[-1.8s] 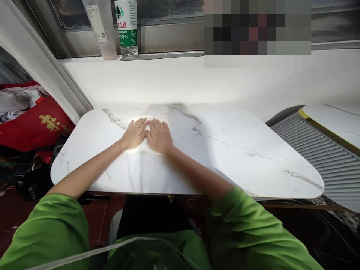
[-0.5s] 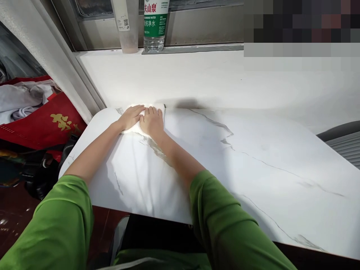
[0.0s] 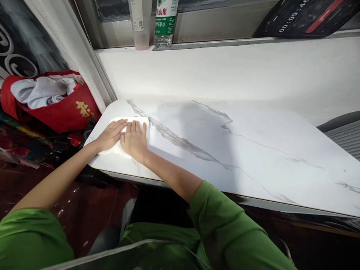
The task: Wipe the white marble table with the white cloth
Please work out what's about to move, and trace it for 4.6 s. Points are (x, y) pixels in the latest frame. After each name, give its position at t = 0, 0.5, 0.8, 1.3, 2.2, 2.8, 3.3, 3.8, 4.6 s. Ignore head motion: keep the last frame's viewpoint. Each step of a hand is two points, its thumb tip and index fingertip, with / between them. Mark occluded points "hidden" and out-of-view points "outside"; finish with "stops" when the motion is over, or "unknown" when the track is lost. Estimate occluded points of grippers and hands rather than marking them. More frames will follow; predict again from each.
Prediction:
white cloth: (124, 136) (116, 133) (127, 114) (134, 117) (167, 125) (173, 111) (200, 157) (205, 125) (217, 138)
left hand: (123, 133)/(129, 125) (116, 129)/(121, 121) (127, 110)/(130, 104) (132, 113)/(137, 107) (165, 119)/(168, 113) (171, 109)/(174, 103) (201, 154)/(201, 139) (204, 120)/(207, 112) (219, 133)/(219, 123)
right hand: (124, 134)/(129, 123) (117, 129)/(122, 120) (127, 110)/(131, 104) (134, 112)/(136, 106) (170, 120)/(167, 113) (176, 109)/(174, 103) (207, 154)/(200, 140) (210, 121)/(203, 113) (224, 135)/(216, 124)

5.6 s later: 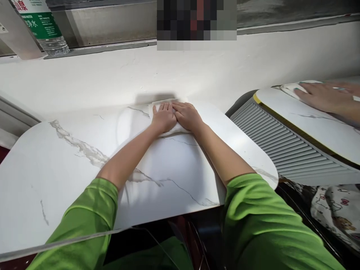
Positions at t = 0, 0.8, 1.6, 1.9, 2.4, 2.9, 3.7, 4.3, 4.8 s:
white cloth: (173, 118) (157, 166) (135, 121) (134, 127) (110, 182) (97, 139) (93, 147) (61, 178) (66, 141)
left hand: (172, 113)/(171, 104) (156, 164)/(158, 146) (131, 118)/(133, 110) (131, 126)/(132, 117) (107, 178)/(112, 160) (93, 138)/(97, 128) (89, 145)/(96, 134) (51, 176)/(62, 160) (60, 136)/(69, 128)
right hand: (176, 111)/(167, 106) (162, 163)/(157, 146) (135, 117)/(134, 110) (134, 124)/(133, 116) (112, 177)/(112, 159) (96, 137)/(96, 129) (92, 144)/(94, 134) (55, 176)/(59, 166) (60, 136)/(67, 132)

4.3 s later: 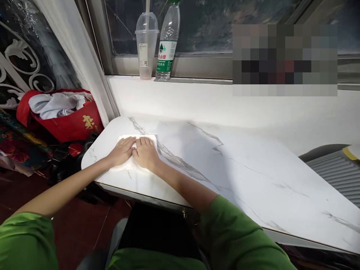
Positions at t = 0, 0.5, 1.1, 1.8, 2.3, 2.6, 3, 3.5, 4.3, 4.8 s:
white cloth: (136, 151) (138, 129) (124, 149) (134, 135) (143, 129) (151, 151) (166, 171) (177, 132) (193, 175) (202, 152)
left hand: (133, 147)/(137, 140) (137, 124)/(142, 121) (122, 146)/(129, 138) (131, 132)/(136, 126) (142, 125)/(146, 121) (150, 148)/(153, 139) (165, 164)/(169, 153) (175, 128)/(179, 123) (192, 168)/(193, 155) (200, 147)/(202, 139)
right hand: (136, 148)/(136, 143) (139, 124)/(140, 123) (124, 147)/(128, 138) (133, 132)/(135, 128) (145, 125)/(145, 122) (153, 149)/(153, 140) (170, 165)/(167, 153) (180, 129)/(177, 125) (197, 170)/(191, 157) (206, 148)/(199, 140)

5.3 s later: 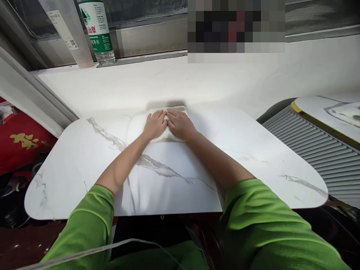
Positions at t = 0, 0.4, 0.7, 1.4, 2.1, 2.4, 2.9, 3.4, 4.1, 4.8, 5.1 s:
white cloth: (167, 124) (177, 152) (227, 183) (204, 120) (192, 153) (181, 166) (168, 123) (166, 135) (142, 150) (138, 130) (127, 163)
left hand: (164, 120)/(166, 113) (176, 147)/(175, 135) (225, 178)/(218, 157) (204, 114)/(203, 108) (191, 149)/(190, 137) (180, 162)/(180, 148) (166, 118)/(167, 113) (164, 130)/(166, 124) (140, 147)/(145, 137) (135, 129)/(138, 122) (124, 162)/(128, 149)
right hand: (168, 120)/(165, 114) (181, 148)/(174, 137) (226, 178)/(212, 155) (207, 114)/(199, 108) (195, 149)/(187, 137) (186, 162)/(176, 147) (171, 118)/(166, 112) (168, 131)/(165, 123) (144, 147)/(142, 136) (138, 129)/(137, 122) (127, 163)/(128, 148)

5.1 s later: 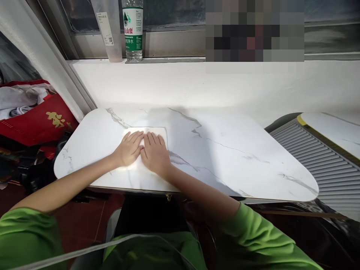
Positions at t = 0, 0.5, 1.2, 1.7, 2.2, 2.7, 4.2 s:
white cloth: (142, 148) (129, 138) (129, 126) (102, 160) (108, 132) (116, 119) (156, 118)
left hand: (141, 146)/(144, 136) (128, 135)/(133, 128) (127, 123)/(132, 117) (100, 155)/(106, 143) (106, 129)/(111, 123) (115, 116)/(117, 111) (155, 115)/(157, 110)
right hand: (143, 147)/(144, 135) (130, 137)/(131, 127) (129, 124)/(131, 117) (100, 157)/(105, 142) (106, 130)/(110, 122) (115, 116)/(117, 112) (158, 116)/(156, 111)

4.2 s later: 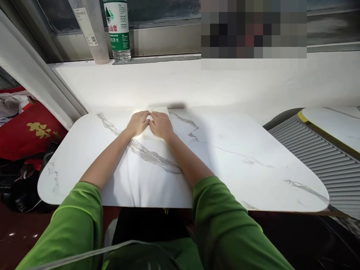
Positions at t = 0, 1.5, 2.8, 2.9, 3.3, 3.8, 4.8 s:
white cloth: (150, 122) (178, 125) (210, 118) (210, 119) (200, 150) (181, 152) (166, 159)
left hand: (148, 119)/(151, 114) (176, 121)/(176, 114) (211, 110)/(209, 107) (211, 112)/(210, 108) (200, 144)/(201, 134) (178, 146)/(180, 136) (164, 153)/(168, 142)
right hand: (152, 120)/(149, 115) (181, 122)/(176, 115) (214, 113)/(207, 107) (214, 114)/(207, 108) (204, 146)/(201, 135) (183, 147)/(179, 137) (167, 155)/(165, 142)

